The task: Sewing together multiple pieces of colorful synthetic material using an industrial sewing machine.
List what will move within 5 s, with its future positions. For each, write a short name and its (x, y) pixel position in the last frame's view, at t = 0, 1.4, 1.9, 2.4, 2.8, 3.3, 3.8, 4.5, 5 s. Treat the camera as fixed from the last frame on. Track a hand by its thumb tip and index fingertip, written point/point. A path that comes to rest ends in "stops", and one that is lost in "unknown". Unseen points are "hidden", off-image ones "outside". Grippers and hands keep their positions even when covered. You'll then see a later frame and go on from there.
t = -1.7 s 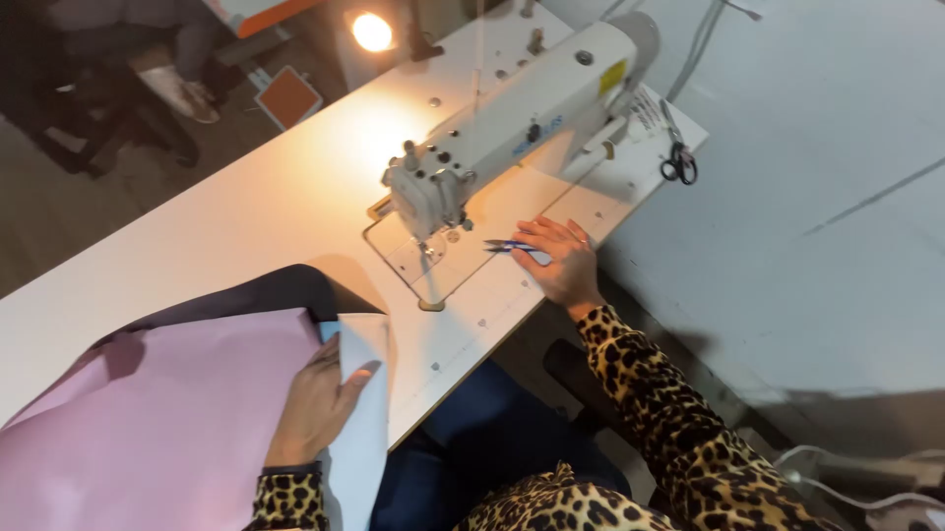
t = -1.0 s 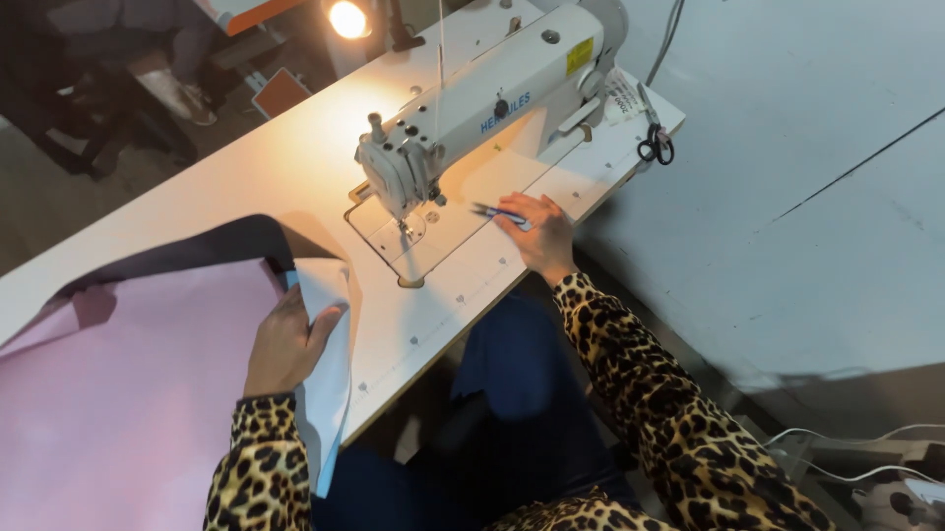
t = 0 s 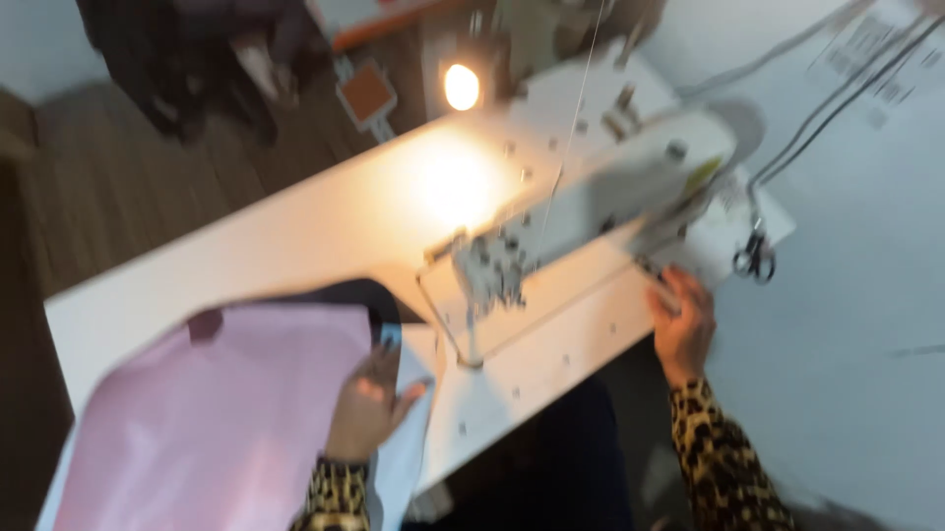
blue thread snips: (660, 283) (693, 265) stops
pink, black, blue and white fabric panels: (236, 420) (324, 467) (306, 442) outside outside outside (362, 525) (371, 514) (385, 491)
left hand: (422, 387)/(400, 351) (202, 415)/(209, 398) (145, 341)/(151, 324) outside outside outside (156, 495)/(168, 480) (197, 475)/(177, 491) (219, 433)/(211, 443)
right hand: (650, 291)/(665, 272) (432, 423)/(440, 387) (363, 318)/(382, 286) (493, 404)/(494, 391) (512, 414)/(522, 412) (404, 487)/(412, 435) (327, 456)/(336, 399) (308, 394)/(301, 391) (322, 372)/(318, 365)

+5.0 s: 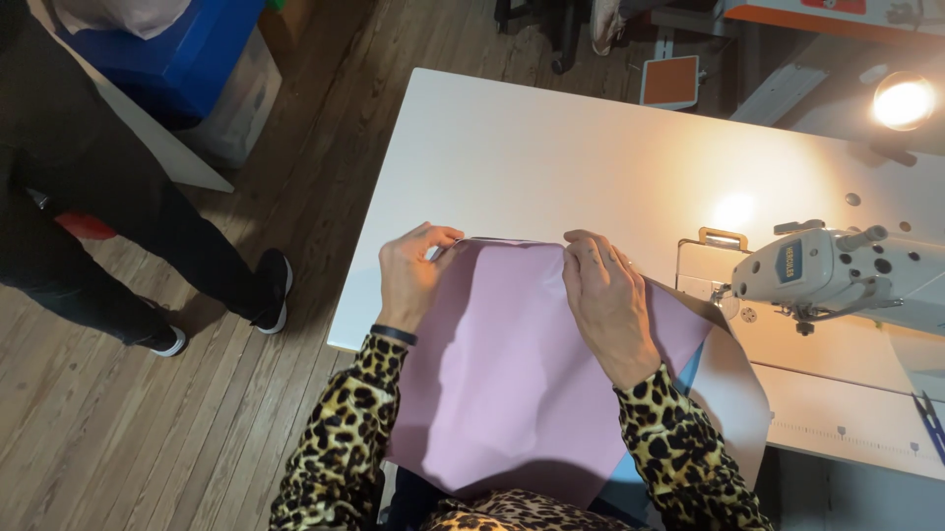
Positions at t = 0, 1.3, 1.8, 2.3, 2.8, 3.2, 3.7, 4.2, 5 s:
pink, black, blue and white fabric panels: (539, 376) (524, 380) (512, 380) (501, 374) (462, 382) (531, 401) (556, 404) (587, 377) (595, 394)
left hand: (458, 240)/(451, 242) (472, 241)/(464, 221) (467, 243)/(464, 241) (500, 199)/(492, 196) (610, 286)/(607, 267) (644, 327)/(642, 313) (650, 324)/(643, 314) (685, 284)/(678, 269) (683, 289)/(671, 289)
right hand: (571, 256)/(576, 248) (492, 235)/(492, 227) (490, 236)/(491, 233) (522, 219)/(524, 215) (642, 321)/(645, 311) (670, 362)/(673, 341) (674, 364)/(682, 331) (717, 339)/(719, 301) (707, 343)/(703, 319)

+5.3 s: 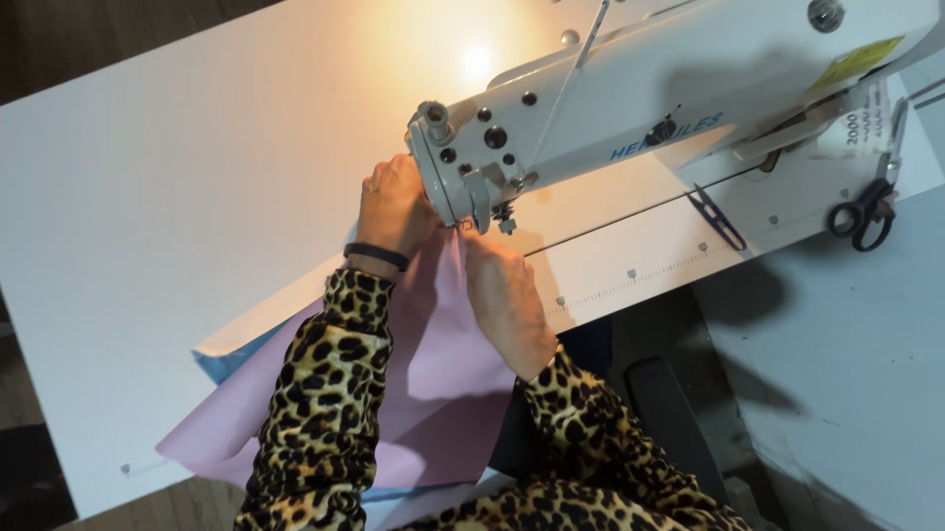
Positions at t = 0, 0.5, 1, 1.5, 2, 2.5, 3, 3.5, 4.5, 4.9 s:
pink, black, blue and white fabric panels: (399, 383) (398, 373) (307, 384) (305, 368) (327, 355) (326, 359) (325, 370) (320, 370) (332, 375) (330, 371)
left hand: (442, 195)/(429, 197) (449, 202)/(433, 189) (444, 197)/(432, 186) (445, 187)/(434, 178) (431, 175)/(410, 156) (447, 193)/(423, 169) (444, 200)/(441, 197) (442, 201)/(439, 198) (445, 203)/(444, 196) (443, 184)/(439, 184)
right hand: (475, 256)/(459, 225) (467, 243)/(458, 231) (451, 275)/(452, 237) (469, 292)/(493, 272) (591, 248)/(602, 229) (681, 196)/(725, 163) (683, 198)/(720, 172) (687, 195)/(719, 172) (691, 195)/(719, 172) (695, 199)/(723, 178)

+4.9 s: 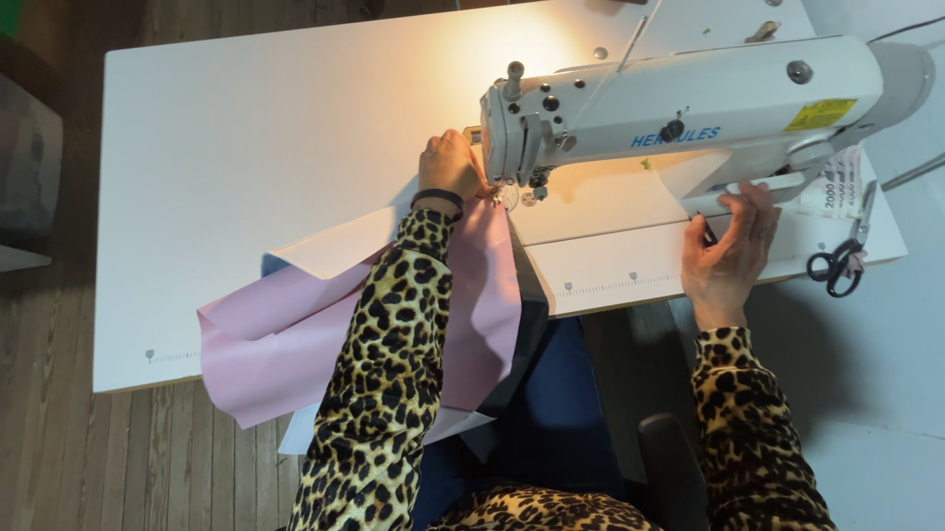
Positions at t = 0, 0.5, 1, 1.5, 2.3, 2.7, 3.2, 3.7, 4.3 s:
pink, black, blue and white fabric panels: (343, 324) (341, 318) (345, 317) (357, 318) (365, 318) (375, 325) (381, 336) (362, 324) (372, 324)
left hand: (480, 179)/(477, 177) (475, 179)/(479, 181) (484, 189)/(476, 181) (477, 219)/(480, 182) (476, 341)/(465, 325) (449, 395)/(447, 373) (493, 464)/(494, 390) (456, 462)/(477, 411) (513, 453)/(520, 419)
right hand: (696, 220)/(722, 201) (708, 218)/(716, 207) (671, 246)/(683, 239) (528, 307)/(532, 313) (522, 344)/(517, 331) (537, 362)/(533, 349) (529, 378)/(518, 368) (516, 400)/(498, 370) (513, 418)/(498, 369)

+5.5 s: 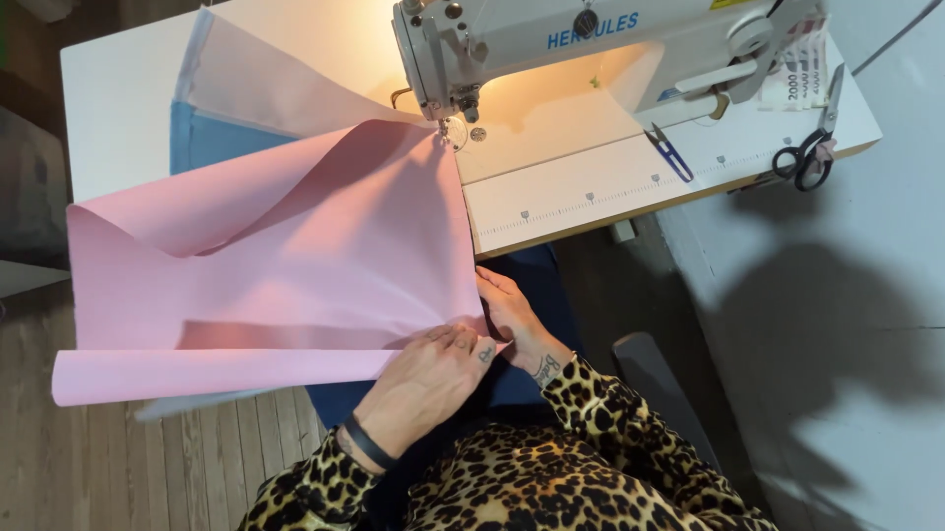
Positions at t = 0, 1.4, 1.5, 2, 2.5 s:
pink, black, blue and white fabric panels: (295, 243) (271, 251) (279, 269) (304, 294) (299, 288)
left hand: (474, 365)/(475, 355) (107, 32)/(181, 81) (170, 17)/(247, 47) (298, 191)/(309, 200) (308, 175)/(307, 197)
right hand: (469, 275)/(450, 273) (460, 292)/(437, 293) (452, 301)/(439, 315) (442, 281)/(450, 303) (435, 204)/(461, 217)

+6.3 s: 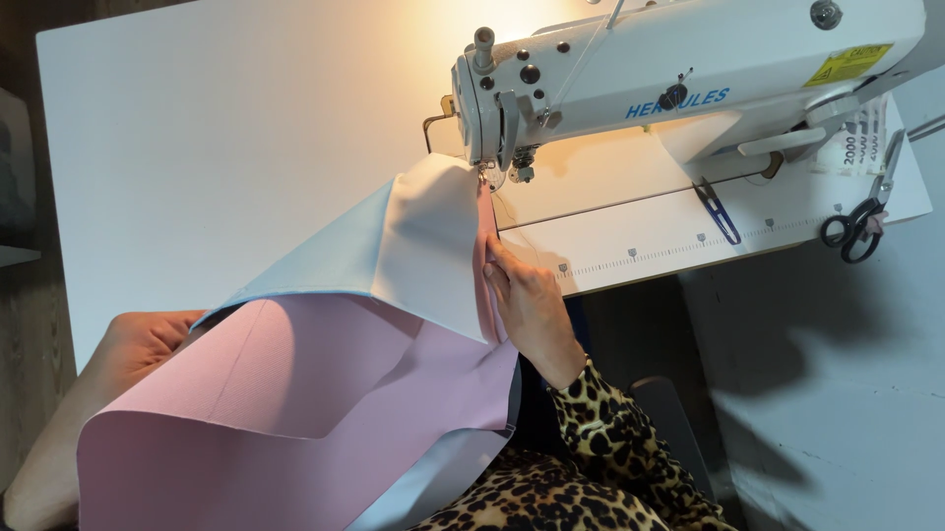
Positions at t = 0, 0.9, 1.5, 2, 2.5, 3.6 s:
pink, black, blue and white fabric panels: (325, 361) (328, 339) (336, 318) (318, 299) (329, 307) (332, 309)
left hand: (78, 280)/(106, 306) (230, 316)/(236, 330) (215, 304)/(226, 303) (70, 250)/(91, 262) (69, 236)/(102, 256) (205, 290)/(213, 291)
right hand: (487, 268)/(488, 238) (491, 259)/(487, 225) (495, 239)/(482, 204) (491, 232)/(508, 220) (484, 231)/(508, 225) (492, 217)/(515, 225)

